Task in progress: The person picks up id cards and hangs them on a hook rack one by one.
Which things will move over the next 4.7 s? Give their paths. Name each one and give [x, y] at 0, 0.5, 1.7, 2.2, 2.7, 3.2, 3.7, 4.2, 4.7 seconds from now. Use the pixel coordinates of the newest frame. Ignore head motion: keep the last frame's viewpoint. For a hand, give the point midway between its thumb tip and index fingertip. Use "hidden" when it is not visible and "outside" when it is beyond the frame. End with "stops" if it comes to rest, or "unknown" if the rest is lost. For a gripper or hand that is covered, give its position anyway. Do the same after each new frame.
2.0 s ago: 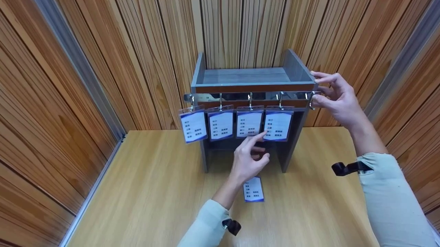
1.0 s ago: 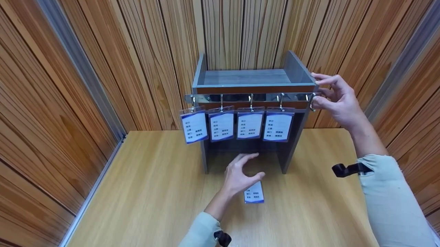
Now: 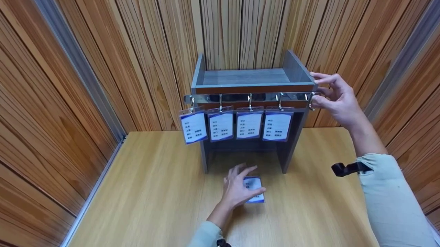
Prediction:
white and blue ID card in clear holder: [254, 189] [254, 189] [253, 188] [252, 187] [251, 185] [252, 185] [252, 183] [252, 181] [253, 178]
left hand: [264, 176] [260, 181] [260, 184] [259, 185] [255, 189] [258, 188] [258, 185] [258, 182] [257, 180]

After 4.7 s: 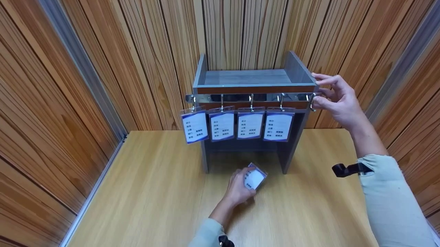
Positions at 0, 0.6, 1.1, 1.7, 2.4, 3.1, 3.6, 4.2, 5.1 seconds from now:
white and blue ID card in clear holder: [254, 178] [260, 176] [267, 173] [279, 164] [294, 149] [304, 136] [308, 128] stops
left hand: [257, 180] [261, 175] [268, 171] [279, 163] [294, 147] [304, 133] [309, 125] stops

